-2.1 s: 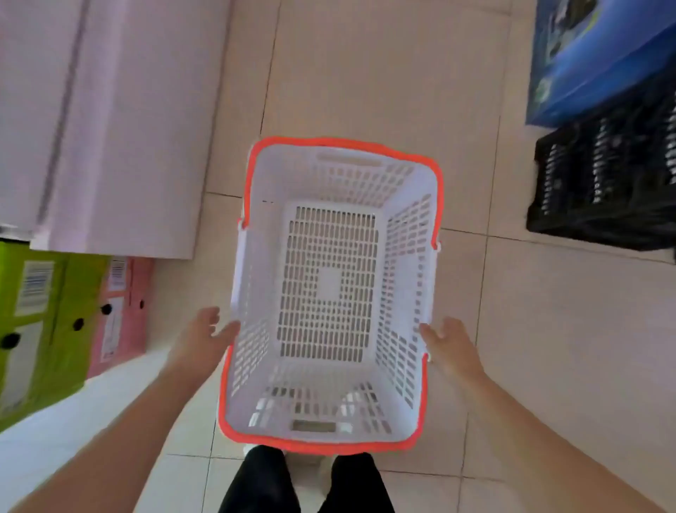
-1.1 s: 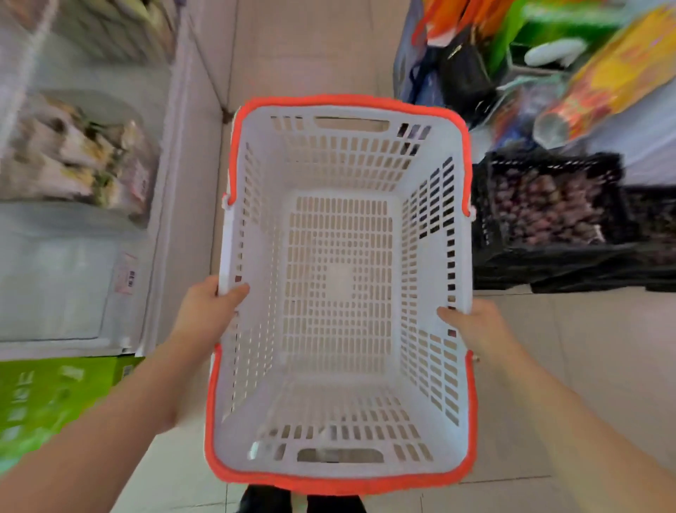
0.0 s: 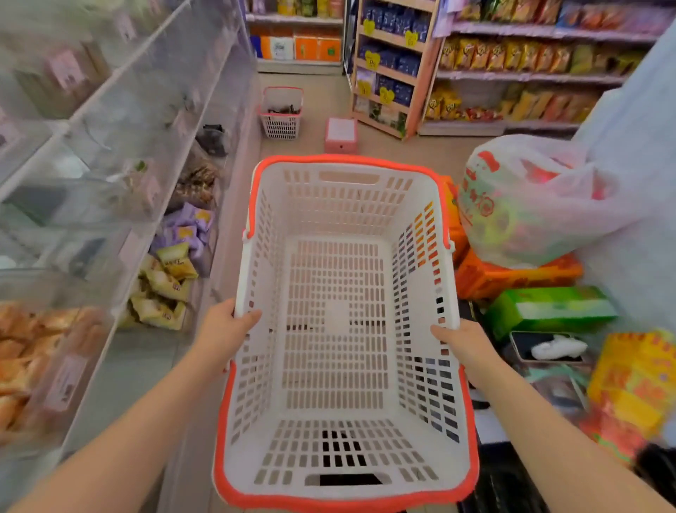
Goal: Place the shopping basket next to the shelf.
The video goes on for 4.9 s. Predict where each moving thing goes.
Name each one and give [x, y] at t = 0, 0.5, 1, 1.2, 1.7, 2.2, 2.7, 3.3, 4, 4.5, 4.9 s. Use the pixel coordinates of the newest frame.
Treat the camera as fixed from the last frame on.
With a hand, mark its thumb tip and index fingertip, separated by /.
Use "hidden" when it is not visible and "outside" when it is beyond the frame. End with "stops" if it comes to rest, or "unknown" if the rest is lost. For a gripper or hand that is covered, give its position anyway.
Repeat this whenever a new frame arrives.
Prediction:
white shopping basket with orange handles: [340, 323] [323, 195] [313, 137] [312, 122] [308, 91] [296, 74] [299, 85] [296, 125] [292, 151] [284, 166] [283, 165]
left hand: [258, 309]/[259, 305] [265, 171]/[262, 174] [267, 108]/[266, 112] [272, 91]/[272, 94] [274, 57]/[274, 59] [265, 40]/[264, 41] [268, 51]/[264, 52] [313, 86]/[312, 90] [301, 122]/[300, 123] [306, 144]/[303, 147] [304, 138]/[300, 142]
right hand: [430, 327]/[429, 322] [383, 180]/[384, 178] [357, 119]/[358, 123] [353, 101]/[354, 103] [341, 65]/[342, 69] [323, 47]/[323, 46] [318, 48]/[316, 46] [309, 92]/[308, 86] [306, 117]/[305, 116] [304, 134]/[305, 134] [307, 126]/[309, 126]

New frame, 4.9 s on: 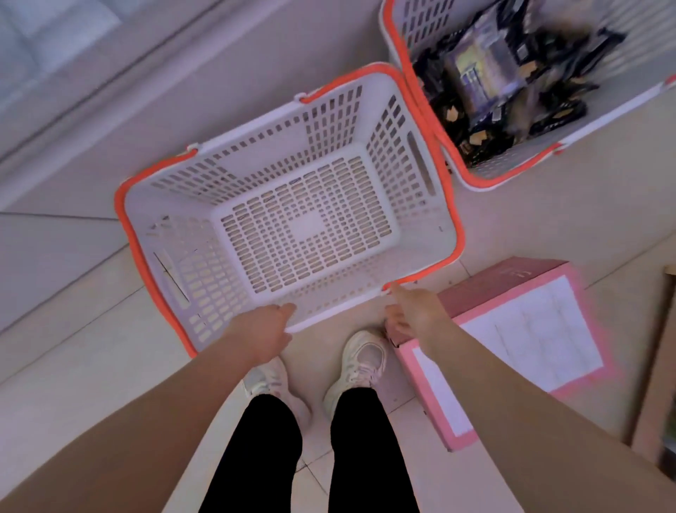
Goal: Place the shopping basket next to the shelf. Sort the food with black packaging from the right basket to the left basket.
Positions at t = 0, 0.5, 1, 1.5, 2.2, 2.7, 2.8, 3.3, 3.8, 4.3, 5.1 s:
white shopping basket with orange handles: [298, 217] [277, 220] [277, 220] [277, 220] [277, 220] [277, 220] [277, 220] [277, 220] [277, 220] [277, 220] [265, 219]
black snack packets: hidden hidden hidden hidden [557, 119] [564, 110] [563, 111] [539, 135] [507, 110] [356, 232] [376, 217]
black snack packets: hidden hidden hidden hidden [558, 96] [570, 77] [566, 78] [567, 94] [513, 52] [366, 198] [388, 186]

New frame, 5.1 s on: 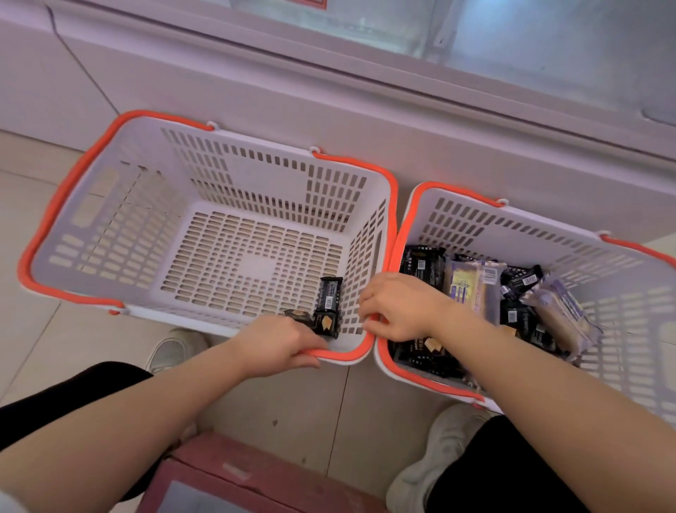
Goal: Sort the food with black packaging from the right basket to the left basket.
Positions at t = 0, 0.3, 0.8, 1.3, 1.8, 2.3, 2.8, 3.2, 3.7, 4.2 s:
black snack packets: hidden hidden hidden [452, 295] [444, 294] [436, 305] [384, 265] [288, 293] [291, 279] [291, 279]
black snack packets: hidden hidden hidden [505, 301] [477, 297] [488, 302] [448, 239] [326, 256] stops
left hand: [325, 357]/[333, 340] [352, 344]/[347, 321] [429, 301]/[428, 291] [431, 317]/[428, 296] [463, 293]/[463, 278] [448, 304]/[453, 279] [418, 258]/[412, 238] [306, 282]/[289, 274] [385, 267]/[394, 261] [422, 310]/[430, 300]
right hand: [360, 320]/[367, 319] [373, 303]/[364, 283] [460, 309]/[441, 292] [502, 320]/[501, 320] [473, 296]/[490, 272] [486, 296]/[499, 294] [473, 226]/[468, 223] [323, 252]/[338, 246] [434, 275]/[427, 264] [451, 340]/[450, 310]

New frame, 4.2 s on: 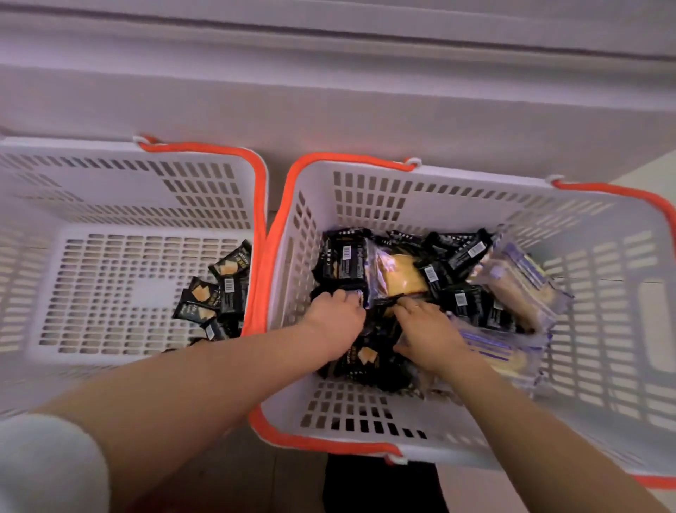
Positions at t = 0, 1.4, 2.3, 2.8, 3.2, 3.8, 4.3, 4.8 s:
black snack packets: [343, 296] [371, 285] [158, 317] [212, 326] [212, 326] hidden hidden hidden
black snack packets: [387, 320] [379, 340] [218, 323] [227, 337] [234, 349] hidden hidden hidden
black snack packets: hidden hidden hidden hidden [336, 348] [339, 329] [354, 263] [350, 265]
black snack packets: hidden hidden hidden hidden [375, 334] [368, 316] [376, 316] [399, 281]
left hand: [344, 319]/[356, 301] [380, 294]/[371, 267] [140, 348]/[117, 327] [248, 334]/[265, 314] [338, 338]/[337, 315] [351, 341]/[332, 328] [365, 268]/[348, 248] [357, 264]/[335, 246]
right hand: [391, 342]/[389, 303] [380, 356]/[376, 325] [218, 338]/[202, 306] [393, 317]/[371, 316] [393, 339]/[385, 321] [374, 320]/[377, 306] [381, 323]/[394, 296] [398, 288]/[410, 263]

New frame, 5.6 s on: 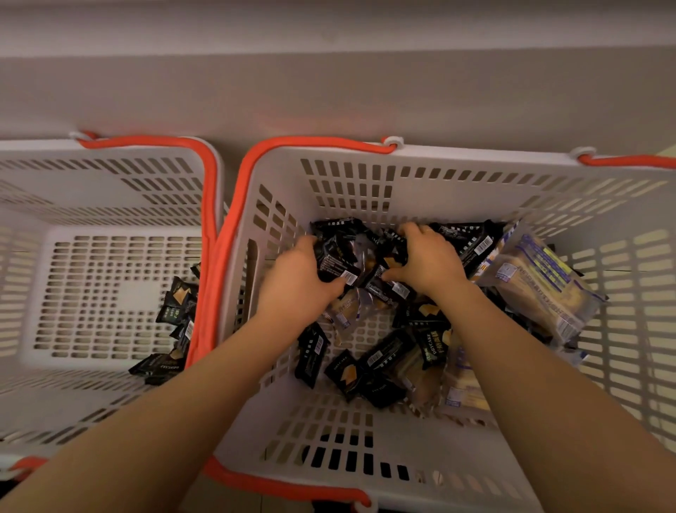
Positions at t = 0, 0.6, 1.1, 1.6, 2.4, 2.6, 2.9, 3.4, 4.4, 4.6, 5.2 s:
black snack packets: [338, 262] [263, 224] [121, 297] [140, 326] stops
black snack packets: [393, 264] [345, 235] [164, 317] [180, 328] [180, 328] [180, 328] [180, 328] [180, 328] [180, 328] hidden hidden
black snack packets: hidden hidden hidden hidden [358, 382] [359, 381] [345, 367] [333, 357] [297, 305] [116, 319] [195, 366]
black snack packets: hidden hidden hidden hidden [378, 361] [378, 362] [378, 338] [384, 306] [379, 269] [283, 246] [154, 357]
left hand: [345, 271]/[320, 239] [238, 249]/[204, 220] [30, 342]/[27, 334] [156, 393]/[163, 361] [328, 375]/[330, 369] [364, 394]/[349, 370] [341, 371]/[342, 357] [322, 355]/[316, 330] [291, 313]/[281, 306] [100, 335]/[48, 338] [171, 391]/[180, 378]
right hand: [380, 274]/[400, 228] [291, 264]/[312, 223] [113, 367]/[127, 313] [171, 355]/[179, 334] [402, 360]/[384, 340] [391, 361]/[372, 340] [388, 342]/[374, 323] [377, 319]/[397, 286] [355, 263]/[354, 247] [206, 265]/[216, 230] [168, 321]/[161, 292]

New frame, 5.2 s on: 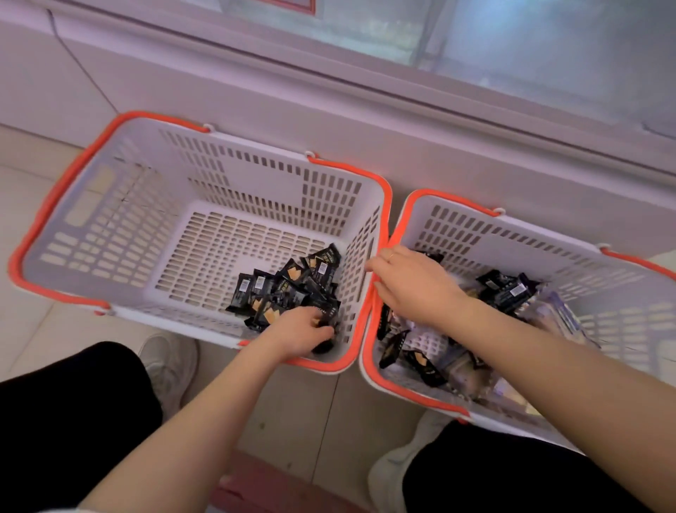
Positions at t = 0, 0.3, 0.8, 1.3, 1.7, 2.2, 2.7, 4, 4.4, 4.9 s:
black snack packets: [393, 348] [393, 348] [394, 351] [381, 331] [398, 322] [388, 322] [445, 281] [310, 299] stops
black snack packets: [425, 367] [425, 367] [421, 370] [465, 330] [461, 342] [456, 344] [484, 299] [323, 254] stops
left hand: [329, 328]/[323, 325] [383, 295]/[391, 286] [401, 343]/[398, 342] [397, 340]/[393, 338] [405, 321]/[409, 307] [399, 323]/[401, 313] [465, 289]/[456, 268] [418, 281]/[426, 272] [434, 290]/[430, 283] [422, 282]/[409, 264]
right hand: [374, 273]/[364, 257] [453, 294]/[448, 290] [418, 366]/[419, 360] [465, 331]/[466, 310] [468, 366]/[458, 329] [471, 376]/[458, 328] [472, 313]/[497, 269] [438, 284]/[431, 269] [505, 313]/[493, 296] [507, 297]/[497, 286]

